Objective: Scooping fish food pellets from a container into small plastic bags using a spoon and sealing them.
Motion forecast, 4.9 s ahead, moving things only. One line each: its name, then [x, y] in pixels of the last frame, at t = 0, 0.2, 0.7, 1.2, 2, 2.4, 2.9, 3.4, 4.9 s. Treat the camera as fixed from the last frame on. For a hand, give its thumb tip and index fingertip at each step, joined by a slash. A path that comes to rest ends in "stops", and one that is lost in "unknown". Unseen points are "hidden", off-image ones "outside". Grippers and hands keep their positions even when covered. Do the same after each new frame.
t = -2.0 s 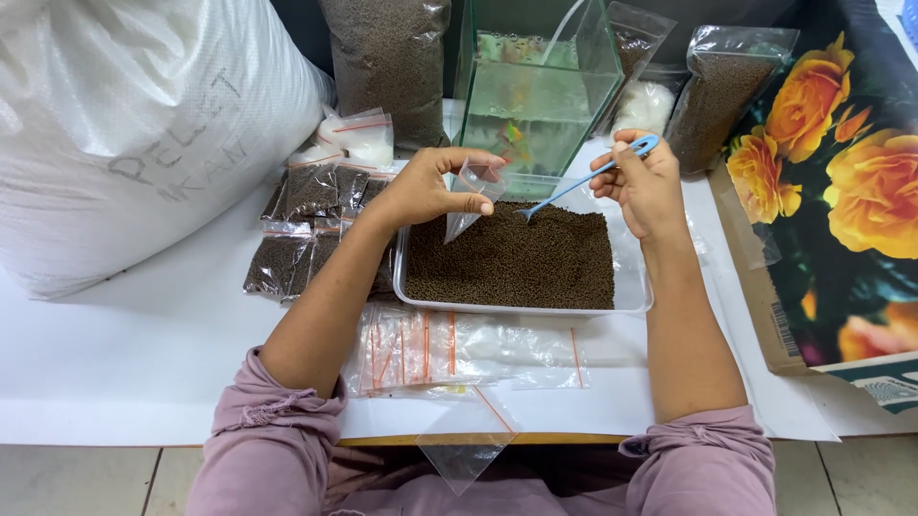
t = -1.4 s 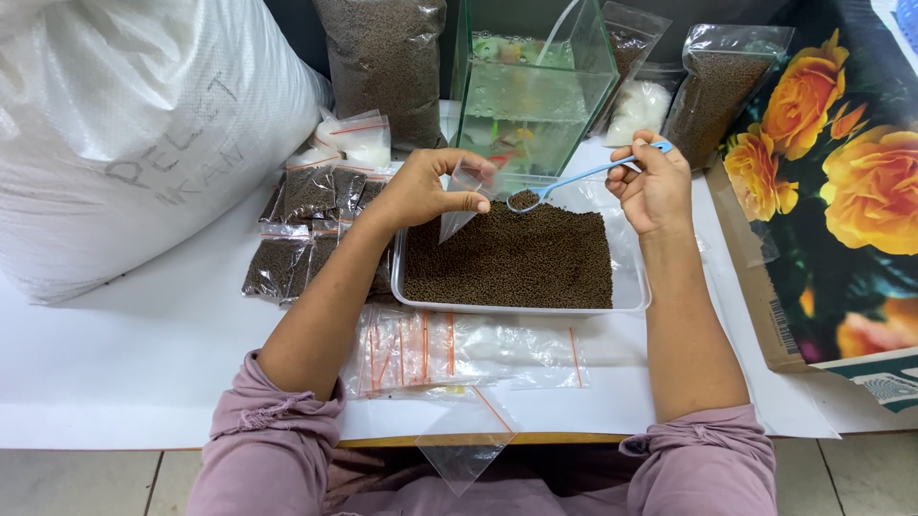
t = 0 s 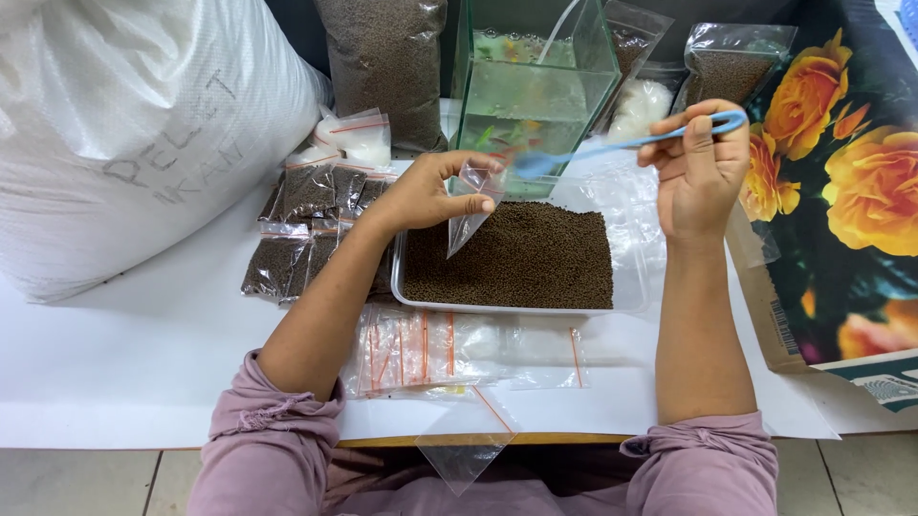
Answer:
long blue plastic spoon: [628, 143] [600, 174] [587, 174] [601, 166] [586, 146] [609, 165] [596, 172] [605, 145] [633, 141]
left hand: [496, 209]/[501, 170] [495, 224]/[501, 177] [492, 201]/[499, 161] [495, 217]/[502, 171] [494, 219]/[501, 174] [497, 216]/[498, 164] [492, 199]/[489, 144] [494, 216]/[498, 154] [496, 213]/[498, 160]
right hand: [705, 117]/[700, 111] [633, 135]/[631, 133] [637, 141]/[637, 137] [656, 139]/[656, 134] [663, 126]/[657, 123] [668, 117]/[660, 120] [656, 140]/[653, 134] [678, 133]/[679, 126] [720, 121]/[718, 124]

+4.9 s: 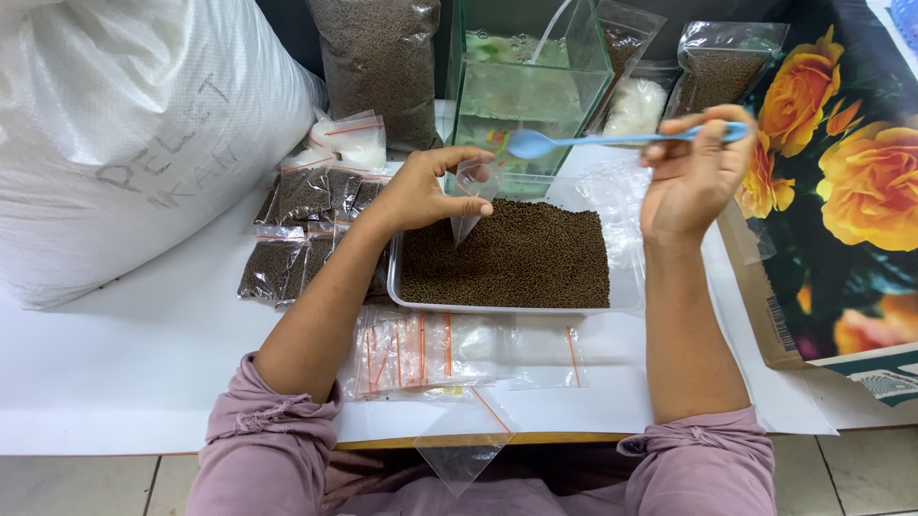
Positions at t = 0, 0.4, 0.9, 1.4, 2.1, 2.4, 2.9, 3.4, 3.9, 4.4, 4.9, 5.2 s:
long blue plastic spoon: [625, 139] [591, 178] [593, 169] [594, 141] [596, 134] [590, 171] [585, 173] [601, 157] [596, 143] stops
right hand: [711, 118]/[709, 121] [634, 136]/[628, 134] [656, 133]/[653, 130] [676, 126]/[673, 121] [691, 120]/[684, 115] [640, 126]/[635, 127] [644, 133]/[639, 134] [669, 130]/[667, 128] [681, 129]/[679, 124] [685, 125]/[681, 121] [691, 124]/[686, 120] [693, 124]/[685, 120]

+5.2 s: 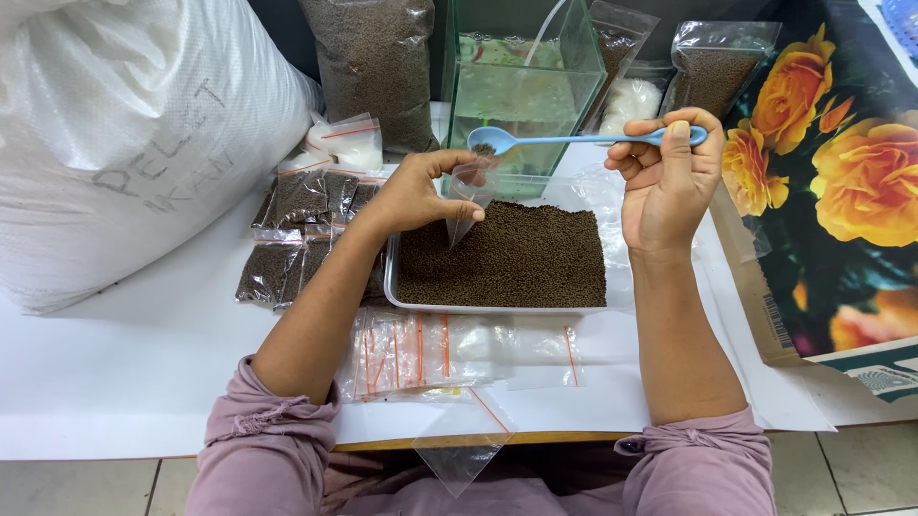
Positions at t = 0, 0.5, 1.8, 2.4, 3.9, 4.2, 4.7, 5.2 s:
long blue plastic spoon: [588, 139] [569, 182] [582, 141] [579, 137] [587, 169] [591, 144] [581, 137] [579, 140]
right hand: [685, 123]/[677, 119] [604, 142]/[600, 143] [669, 126]/[664, 123] [672, 121]/[664, 119] [650, 131]/[646, 132] [669, 127]/[665, 125] [670, 124]/[663, 120] [673, 123]/[662, 118]

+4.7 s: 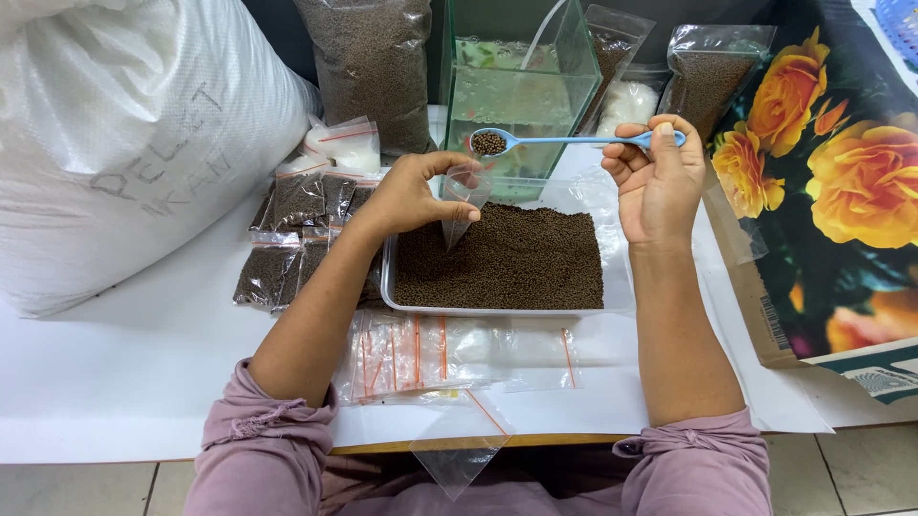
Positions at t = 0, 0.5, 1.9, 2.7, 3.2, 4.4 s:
long blue plastic spoon: [577, 139] [574, 142] [587, 169] [576, 144] [576, 144] [577, 177]
right hand: [665, 126]/[658, 122] [667, 125]/[657, 121] [652, 134]/[648, 132] [661, 129]/[657, 125] [666, 123]/[658, 121] [639, 132]/[633, 133]

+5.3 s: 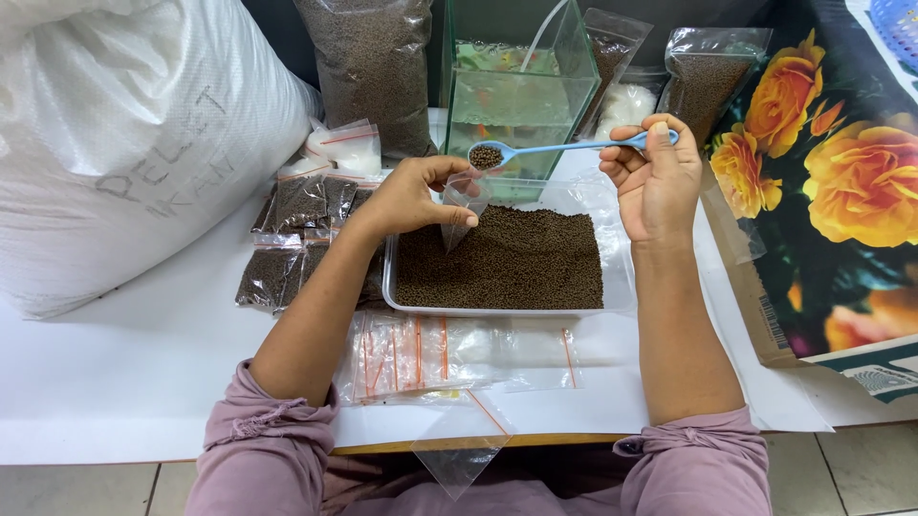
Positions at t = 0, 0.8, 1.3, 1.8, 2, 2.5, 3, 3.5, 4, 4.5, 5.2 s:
long blue plastic spoon: [574, 145] [578, 171] [573, 178] [587, 161] [585, 145] [578, 139] [589, 142] [568, 187] [587, 166] [579, 151] [581, 146]
right hand: [660, 124]/[651, 123] [638, 123]/[631, 127] [633, 136]/[627, 136] [658, 132]/[653, 131] [666, 128]/[660, 126] [671, 123]/[661, 120] [686, 119]/[675, 117] [609, 146]/[604, 146] [655, 132]/[650, 132] [662, 132]/[658, 130] [675, 126]/[666, 122]

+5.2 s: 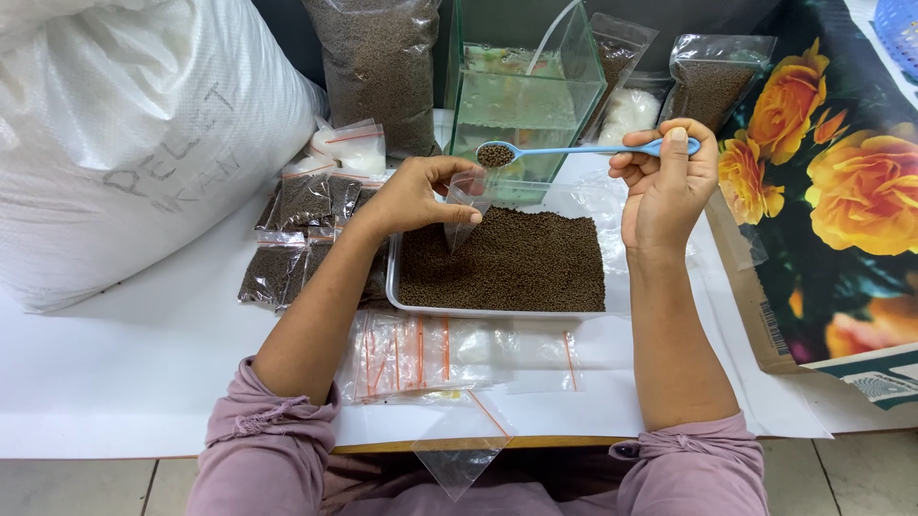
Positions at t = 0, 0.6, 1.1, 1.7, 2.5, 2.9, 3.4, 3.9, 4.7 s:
long blue plastic spoon: [588, 149] [605, 176] [555, 196] [599, 163] [584, 146] [590, 139] [601, 144] [568, 198] [588, 148]
left hand: [482, 223]/[485, 175] [482, 222]/[485, 176] [481, 221]/[483, 175] [480, 219]/[483, 173] [485, 224]/[487, 176] [483, 224]/[485, 176] [480, 220]/[480, 179] [476, 206]/[481, 174] [478, 229]/[486, 173]
right hand: [681, 131]/[672, 127] [666, 188]/[663, 173] [592, 160]/[580, 161] [673, 134]/[667, 132] [676, 136]/[669, 132] [691, 133]/[682, 129] [708, 135]/[697, 126] [611, 148]/[599, 152] [683, 132]/[671, 129]

